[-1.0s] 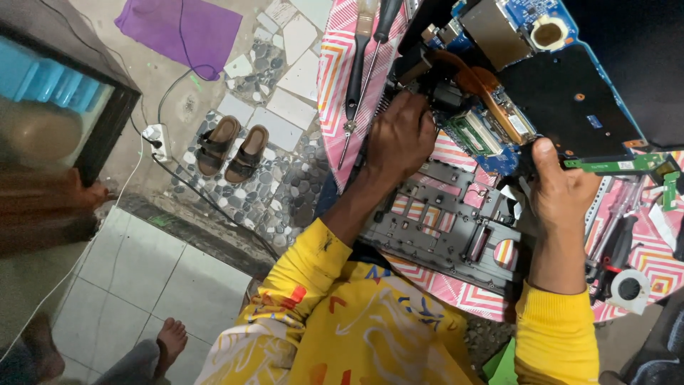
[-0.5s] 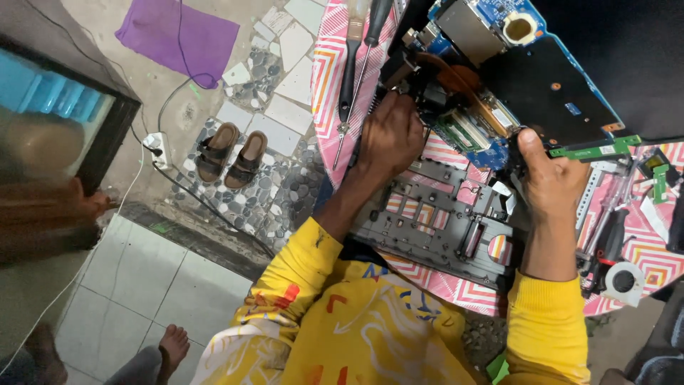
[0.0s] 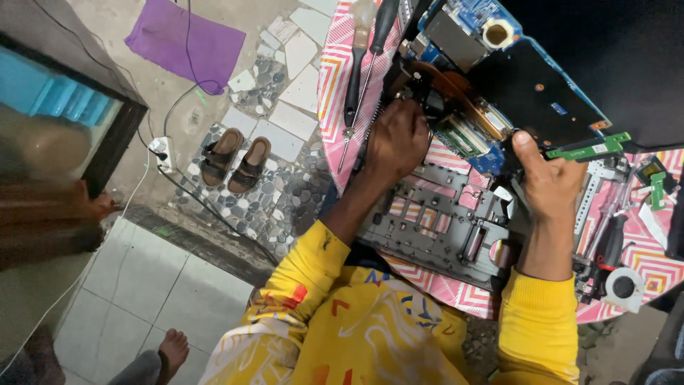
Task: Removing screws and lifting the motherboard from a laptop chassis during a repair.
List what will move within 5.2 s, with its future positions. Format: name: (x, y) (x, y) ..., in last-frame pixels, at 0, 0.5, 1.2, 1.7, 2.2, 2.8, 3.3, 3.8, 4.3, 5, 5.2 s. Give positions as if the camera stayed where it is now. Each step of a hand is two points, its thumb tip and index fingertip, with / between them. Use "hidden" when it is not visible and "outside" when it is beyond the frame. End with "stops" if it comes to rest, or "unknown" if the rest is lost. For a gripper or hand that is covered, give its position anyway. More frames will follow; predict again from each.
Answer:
blue laptop motherboard: (504, 96) (562, 139) (469, 224) (450, 209) (446, 205) (454, 201) stops
left hand: (418, 120)/(417, 113) (391, 178)/(405, 158) (403, 226)/(401, 166) (387, 211)/(385, 168) (382, 204)/(375, 170) (383, 178)/(384, 165) (425, 252)/(430, 231) (424, 245)/(430, 230) (425, 243)/(426, 238) (432, 260)/(438, 244) (436, 262)/(439, 246)
right hand: (525, 140)/(544, 120) (587, 199)/(617, 164) (529, 245)/(532, 222) (503, 269)/(513, 234) (438, 366)/(437, 355) (427, 344)/(439, 320) (423, 357)/(430, 336) (450, 339)/(452, 335) (451, 264)/(455, 260) (601, 328)/(607, 329) (601, 301)/(620, 295)

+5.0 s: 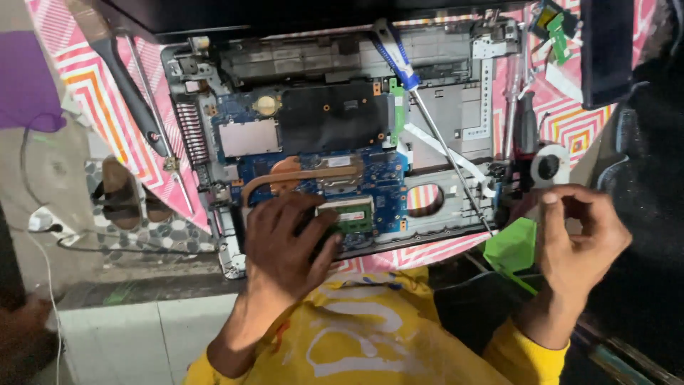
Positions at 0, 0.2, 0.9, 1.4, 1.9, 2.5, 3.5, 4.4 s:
black and red screwdriver: (526, 121) (526, 121) (639, 180) (511, 242) (477, 281) (490, 298) (346, 210) (83, 42)
left hand: (338, 234)/(334, 215) (343, 233)/(337, 215) (337, 236)/(330, 221) (323, 234)/(314, 210) (326, 230)/(315, 210) (313, 230)/(308, 210) (382, 265)/(379, 213) (118, 90)/(99, 76)
right hand: (552, 196)/(558, 195) (547, 164)/(566, 148) (667, 275)/(683, 269) (583, 250)/(562, 237) (399, 252)/(405, 248) (426, 219)/(416, 212) (386, 262)/(402, 263) (394, 261)/(393, 245)

